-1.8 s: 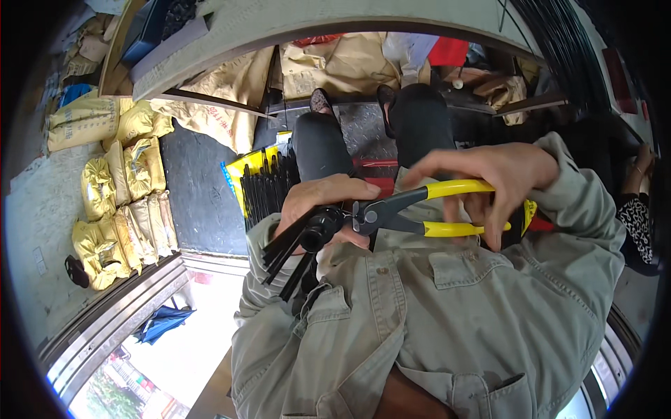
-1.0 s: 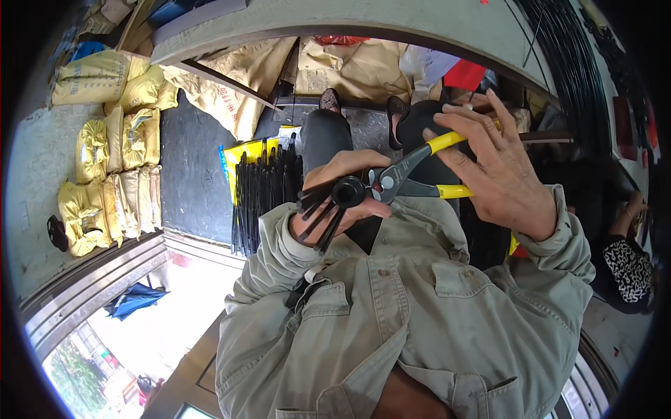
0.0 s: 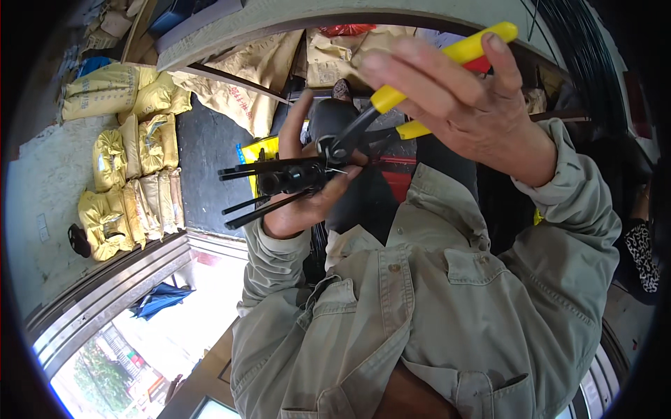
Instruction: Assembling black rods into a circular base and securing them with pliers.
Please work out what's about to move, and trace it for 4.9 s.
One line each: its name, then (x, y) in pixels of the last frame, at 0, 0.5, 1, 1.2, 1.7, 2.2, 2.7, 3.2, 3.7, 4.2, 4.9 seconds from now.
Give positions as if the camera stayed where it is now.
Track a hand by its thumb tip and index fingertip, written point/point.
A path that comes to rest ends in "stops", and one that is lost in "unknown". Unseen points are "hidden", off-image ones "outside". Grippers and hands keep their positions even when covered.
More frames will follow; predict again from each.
yellow-handled pliers: (390, 117) (392, 139) (397, 160) (412, 183) (393, 130) (411, 145) (378, 131) (380, 124) (378, 122) outside outside
bundle of black rods with hub: (296, 180) (290, 165) (292, 178) (304, 184) (291, 153) (304, 122) (287, 111) (285, 116) (279, 113) (279, 122) (277, 115)
left hand: (354, 167)/(301, 97) (349, 156)/(298, 95) (364, 207)/(347, 134) (360, 210)/(359, 150) (349, 168)/(339, 128) (276, 125)/(342, 98) (274, 112)/(318, 104) (284, 124)/(314, 108) (278, 126)/(310, 112) (257, 128)/(295, 103) (275, 115)/(310, 98)
right hand: (406, 94)/(387, 72) (407, 134)/(399, 113) (424, 165)/(409, 125) (452, 214)/(413, 167) (431, 130)/(413, 108) (443, 181)/(444, 178) (391, 155)/(394, 145) (399, 143)/(394, 124) (395, 138)/(391, 118) (397, 11)/(400, 4) outside

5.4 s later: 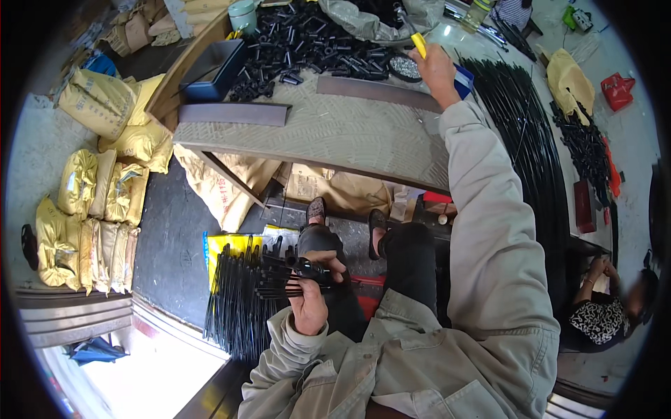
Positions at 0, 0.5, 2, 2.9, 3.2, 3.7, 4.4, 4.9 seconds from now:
yellow-handled pliers: (416, 40) (401, 250) (444, 290) (432, 270) (430, 272) (429, 278) (435, 271) (434, 271)
bundle of black rods with hub: (304, 274) (345, 294) (368, 313) (361, 317) (363, 316) (358, 315) (359, 308) (362, 307)
left hand: (301, 278)/(330, 253) (347, 305)/(367, 264) (378, 327)/(383, 287) (380, 328)/(381, 297) (381, 328)/(383, 297) (378, 328)/(377, 294) (376, 320)/(377, 288) (379, 322)/(380, 288)
right hand: (411, 51)/(421, 50) (377, 266)/(381, 258) (405, 319)/(396, 302) (395, 311)/(394, 296) (399, 316)/(395, 296) (391, 314)/(391, 298) (395, 313)/(388, 296) (390, 306)/(390, 292)

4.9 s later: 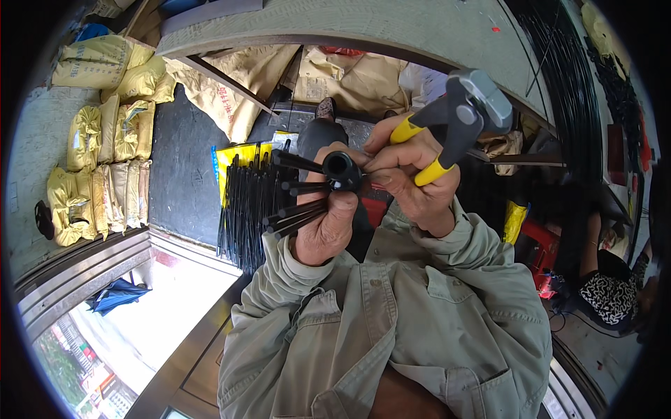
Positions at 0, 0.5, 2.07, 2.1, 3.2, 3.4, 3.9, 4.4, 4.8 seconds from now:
yellow-handled pliers: (434, 138) (433, 139) (418, 182) (418, 182) (422, 149) (412, 146) (410, 142) (398, 139) (398, 138)
bundle of black rods with hub: (332, 179) (332, 184) (321, 199) (320, 200) (294, 198) (288, 196) (316, 196) stops
left hand: (351, 197)/(361, 158) (351, 195)/(358, 164) (367, 182)/(357, 170) (366, 183)/(357, 171) (344, 175)/(340, 172) (348, 181)/(340, 174) (344, 197)/(353, 177) (334, 196)/(351, 184) (342, 196)/(350, 184)
right hand: (370, 180)/(374, 163) (366, 181)/(368, 167) (442, 173)/(424, 148) (442, 172)/(425, 149) (362, 184)/(368, 164) (354, 184)/(358, 167) (363, 195)/(363, 175) (355, 202)/(356, 175) (353, 197)/(357, 175)

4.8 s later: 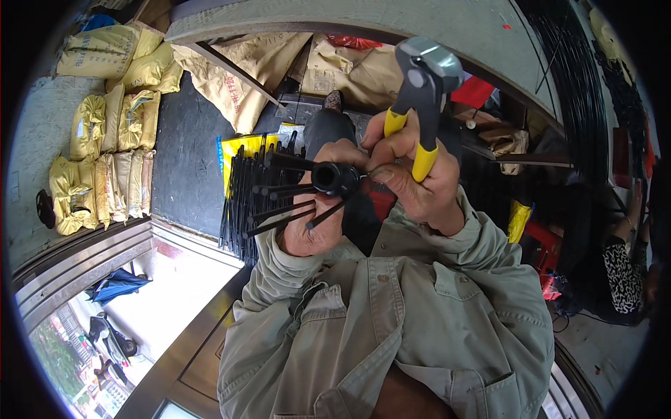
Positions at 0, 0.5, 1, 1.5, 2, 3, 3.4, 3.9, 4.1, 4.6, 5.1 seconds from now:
yellow-handled pliers: (416, 122) (412, 126) (411, 165) (418, 150) (407, 167) (376, 157) (403, 143) (321, 164) (332, 168) (349, 178) (359, 178)
bundle of black rods with hub: (328, 183) (320, 174) (310, 171) (313, 165) (309, 168) (286, 153) (210, 184) (222, 190) (243, 191) (269, 203) (260, 180)
left hand: (358, 178)/(365, 167) (328, 180)/(360, 158) (301, 180)/(349, 152) (309, 180)/(350, 146) (303, 165)/(357, 147) (255, 156)/(328, 133) (156, 252)/(196, 164) (247, 263)/(257, 157) (286, 264)/(276, 164) (329, 244)/(299, 183) (257, 231)/(296, 153)
right hand: (369, 179)/(373, 158) (354, 178)/(360, 158) (437, 166)/(433, 152) (450, 141)/(444, 121) (430, 179)/(419, 164) (415, 171)/(402, 153) (413, 148)/(407, 137) (363, 152)/(352, 139) (367, 160)/(357, 146) (379, 170)/(365, 154) (399, 183)/(374, 162)

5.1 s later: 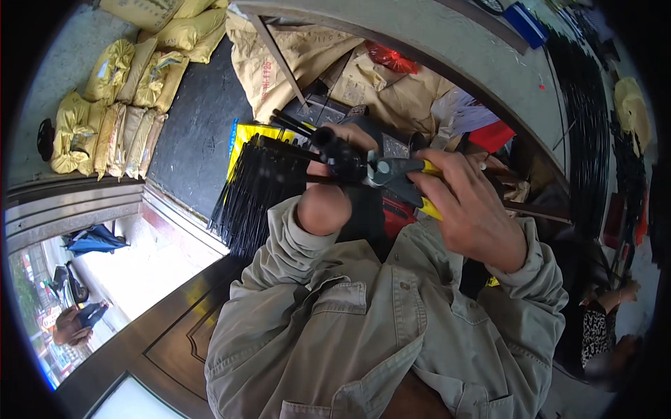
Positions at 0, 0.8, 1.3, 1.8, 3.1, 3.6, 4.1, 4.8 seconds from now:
yellow-handled pliers: (421, 184) (460, 194) (513, 66) (519, 70) stops
bundle of black rods with hub: (332, 160) (380, 156) (429, 204) (533, 191) (472, 157) (402, 109) (393, 96) (413, 75)
left hand: (330, 206)/(362, 147) (355, 185)/(407, 158) (457, 194)/(454, 154) (384, 124)/(393, 131) (478, 170)/(483, 147) (411, 114)/(414, 104) (398, 104)/(405, 91) (426, 86)/(429, 66)
right hand: (442, 199)/(428, 176) (476, 212)/(466, 195) (505, 81)/(515, 65) (534, 210)/(536, 179) (480, 167)/(480, 161) outside outside (430, 1)/outside

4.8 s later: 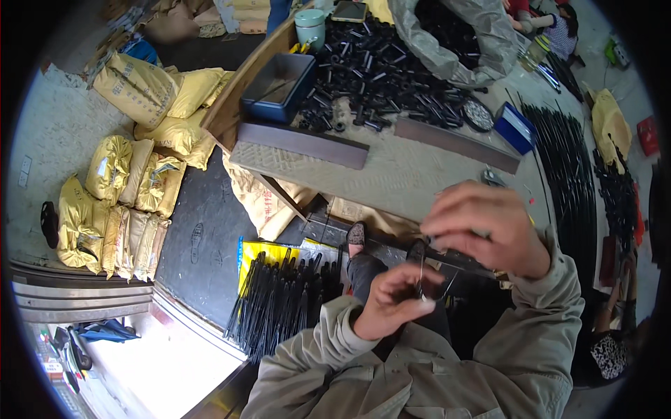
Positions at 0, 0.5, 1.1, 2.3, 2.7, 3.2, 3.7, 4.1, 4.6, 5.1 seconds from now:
bundle of black rods with hub: (419, 295) (480, 311) (508, 322) (496, 331) (490, 335) (463, 361) (453, 362) (440, 380) (428, 368) (433, 344)
black round plastic hub cap: hidden (499, 296) (534, 306) (511, 309) (499, 313) (468, 340) (455, 347) (441, 373) (428, 360) (418, 330)
left hand: (429, 305)/(432, 284) (487, 312)/(486, 290) (520, 316)/(520, 294) (496, 320)/(500, 291) (487, 329)/(488, 300) (463, 356)/(465, 330) (450, 365)/(452, 341) (435, 386)/(442, 358) (425, 376)/(429, 349) (411, 341)/(411, 319)
right hand: (440, 234)/(430, 220) (511, 296)/(508, 289) (530, 318)/(543, 305) (512, 312)/(525, 306) (512, 321)/(517, 301) (465, 357)/(475, 337) (441, 372)/(462, 350) (446, 388)/(451, 367) (429, 370)/(438, 348) (421, 339)/(438, 329)

